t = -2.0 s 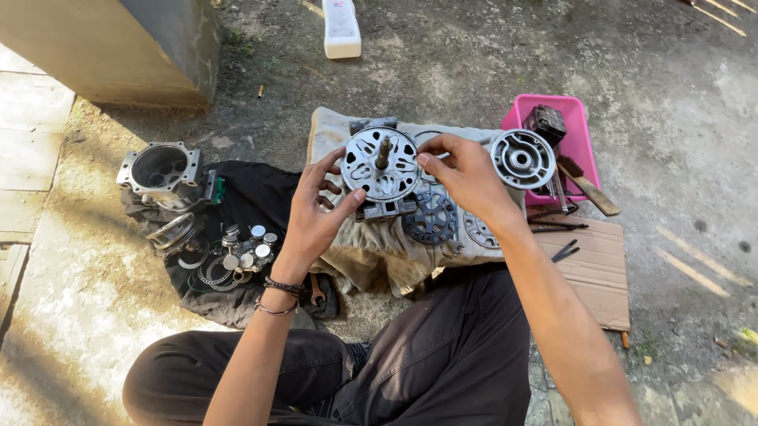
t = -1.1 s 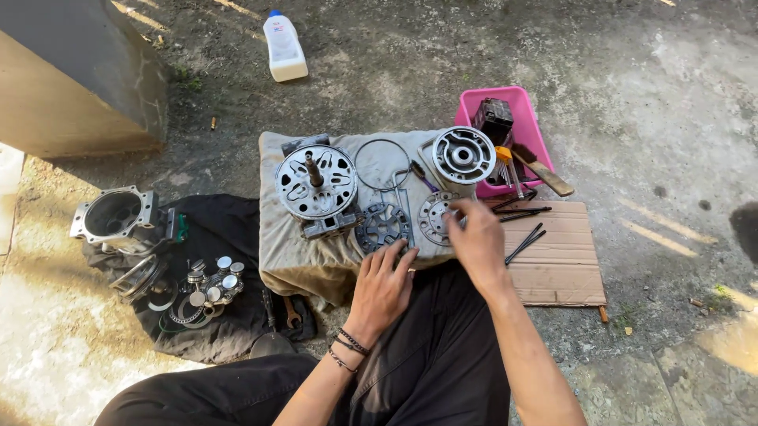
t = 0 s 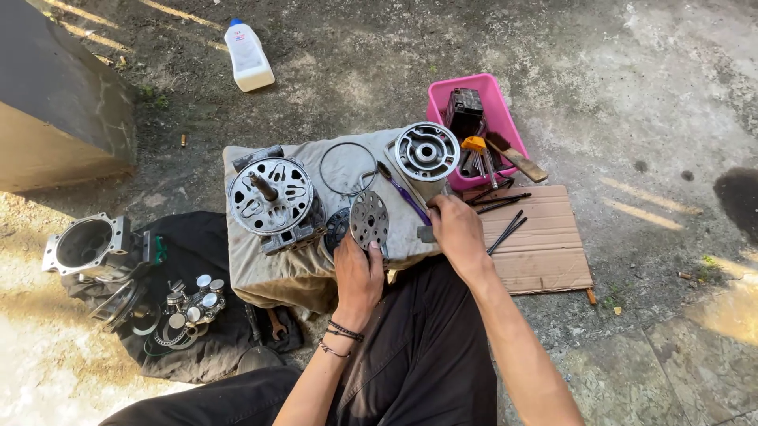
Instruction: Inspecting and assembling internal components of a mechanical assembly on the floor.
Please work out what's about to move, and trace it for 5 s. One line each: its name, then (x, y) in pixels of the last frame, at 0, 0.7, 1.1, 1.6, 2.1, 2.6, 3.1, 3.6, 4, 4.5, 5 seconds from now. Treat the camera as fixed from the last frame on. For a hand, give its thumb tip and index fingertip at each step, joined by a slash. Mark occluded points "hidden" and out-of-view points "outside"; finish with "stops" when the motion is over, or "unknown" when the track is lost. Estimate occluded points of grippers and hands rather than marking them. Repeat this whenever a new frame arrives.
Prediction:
round perforated metal valve plate: (368, 220) (373, 220) (385, 216) stops
L-shaped metal socket wrench: (411, 187) (409, 190) (352, 188) (363, 167) (351, 190) (407, 180) (407, 192) (398, 196) (396, 206) stops
black cloth: (189, 252) (189, 252) (189, 252) (189, 252) (189, 252) (189, 252) (189, 252) (189, 252) (189, 252) (189, 252) (186, 273)
left hand: (372, 243)/(358, 219) (380, 245)/(345, 211) (388, 239)/(349, 209) (391, 237)/(350, 207) (392, 237)/(351, 207) (301, 264)/(299, 247) (288, 213)/(239, 176) (267, 257)/(213, 223) (208, 346)/(185, 319) (103, 387)/(86, 385) (153, 360)/(143, 357)
right hand: (430, 212)/(430, 209) (430, 202)/(440, 203) (391, 210)/(390, 212) (401, 199)/(398, 202) (389, 213)/(390, 217) (438, 210)/(432, 221) (431, 212)/(434, 216) (421, 213)/(430, 207) (432, 206)/(443, 201) (423, 252)/(422, 238) (393, 291)/(394, 282)

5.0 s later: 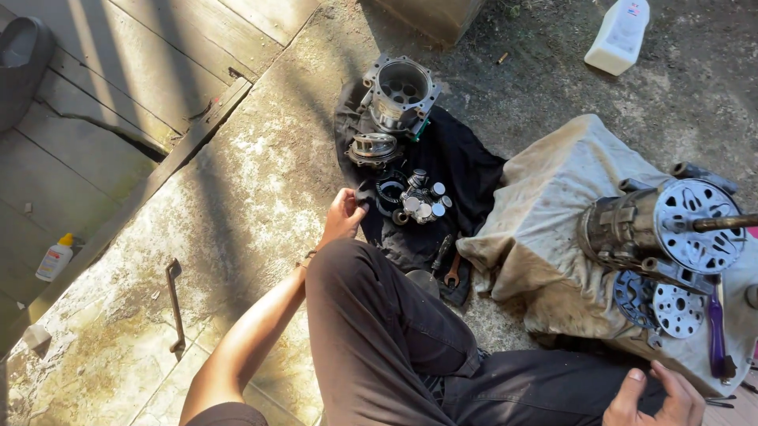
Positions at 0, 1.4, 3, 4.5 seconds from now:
piston cluster assembly: (424, 199) (424, 199) hidden (444, 225)
left hand: (367, 208)/(363, 200) (286, 229)/(282, 216) (363, 167)/(346, 162) (369, 226)/(375, 203)
right hand: (640, 373)/(655, 370) (591, 365)/(604, 355) (437, 279)/(451, 269) (443, 250)/(444, 239)

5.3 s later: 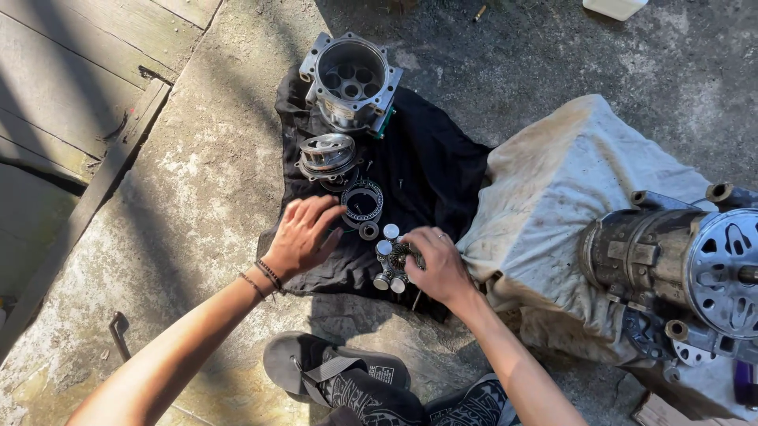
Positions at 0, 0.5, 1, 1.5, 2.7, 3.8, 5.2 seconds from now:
round metal end cover with rotor: (328, 159) (330, 155) (346, 189) (322, 179) (318, 173) (314, 170) (326, 182)
hollow aluminium cylinder housing: (351, 83) (351, 83) (351, 83) (351, 83) (346, 106) (431, 144) (361, 79)
left hand: (343, 231)/(347, 205) (315, 175)/(321, 141) (337, 205)/(345, 206) (305, 191)/(305, 187) (298, 195)/(306, 180) (288, 196)/(300, 175) (305, 194)/(318, 190)
right hand: (408, 259)/(401, 241) (389, 235)/(399, 218) (388, 236)/(399, 218) (388, 236)/(401, 219) (371, 132)/(368, 132) (421, 193)/(422, 189) (362, 90)/(375, 82)

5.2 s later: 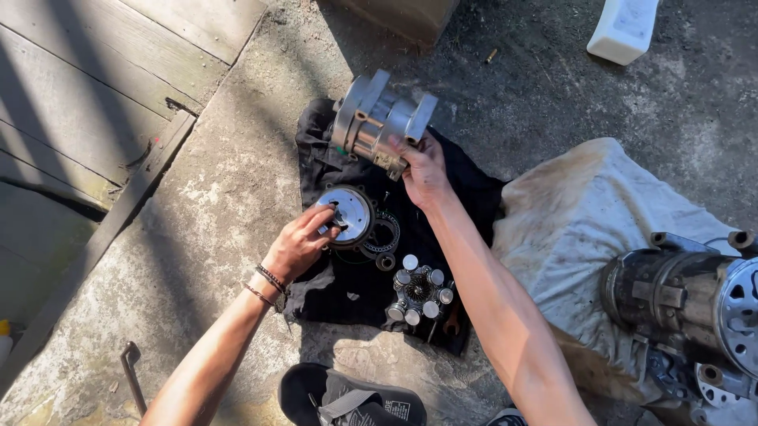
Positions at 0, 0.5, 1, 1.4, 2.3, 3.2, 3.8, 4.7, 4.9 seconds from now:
piston cluster assembly: (419, 291) (419, 291) (419, 291) (414, 303) (432, 312) (407, 281) (385, 287) (341, 258) (341, 258)
round metal end cover with rotor: (342, 218) (346, 218) (341, 208) (346, 216) (361, 233) stops
hollow aluminium cylinder housing: (381, 122) (369, 144) (350, 160) stops
small dark-handled screwdriver: (435, 325) (435, 325) (435, 325) (437, 328) (441, 335) (474, 314) (413, 285) stops
left hand: (322, 231)/(335, 227) (333, 234)/(341, 231) (317, 227)/(334, 215) (330, 233)/(355, 215) (409, 297)/(440, 275) (402, 307)/(423, 268) (386, 320)/(417, 290) (477, 285)/(474, 251) (480, 274)/(455, 246)
right hand: (385, 136)/(397, 128) (376, 163)/(379, 152) (394, 261)/(402, 240) (422, 292)/(426, 274) (449, 332)/(455, 313) (477, 326)/(472, 329) (436, 300)/(438, 284) (491, 353)/(494, 359) (499, 351)/(519, 375)

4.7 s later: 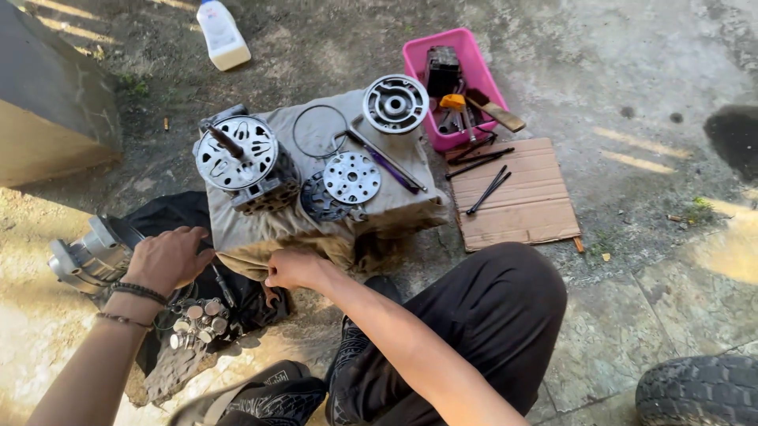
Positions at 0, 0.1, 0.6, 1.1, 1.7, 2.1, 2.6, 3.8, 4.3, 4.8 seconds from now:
left hand: (211, 252)/(197, 236) (204, 244)/(183, 243) unknown
right hand: (271, 281)/(280, 283) (275, 276)/(293, 277) (281, 249)/(287, 260) (259, 268)/(277, 282) (292, 251)/(298, 247) (348, 231)/(347, 230) (381, 202)/(383, 202) (408, 177)/(414, 176) (405, 179)/(413, 176) (380, 196)/(374, 182)

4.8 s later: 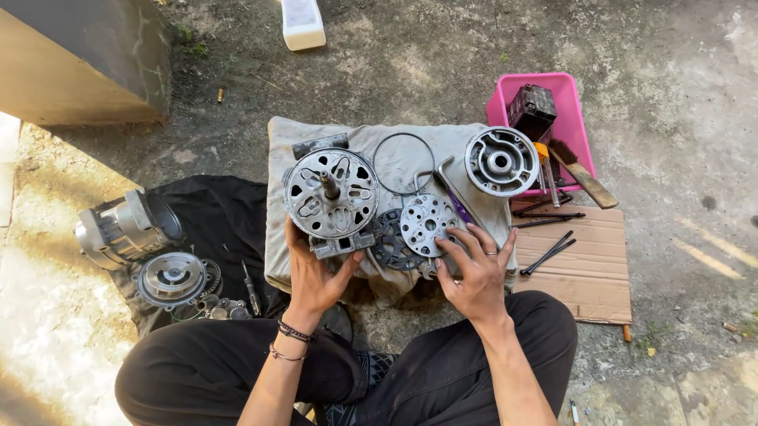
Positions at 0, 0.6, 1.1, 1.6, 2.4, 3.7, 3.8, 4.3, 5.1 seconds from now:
round perforated metal valve plate: (430, 225) (475, 233) (482, 233) (482, 233) (476, 236) (474, 231) (474, 231) (467, 228) (465, 227)
left hand: (367, 258)/(294, 213) (366, 256)/(297, 205) (359, 262)/(298, 205) (356, 262)/(299, 204) (361, 264)/(303, 203) stops
right hand: (439, 255)/(437, 240) (503, 242)/(506, 238) (512, 248)/(514, 243) (512, 253)/(516, 244) (493, 259)/(508, 238) (493, 253)/(504, 242) (491, 253)/(502, 244) (487, 250)/(494, 252) (484, 250)/(492, 249)

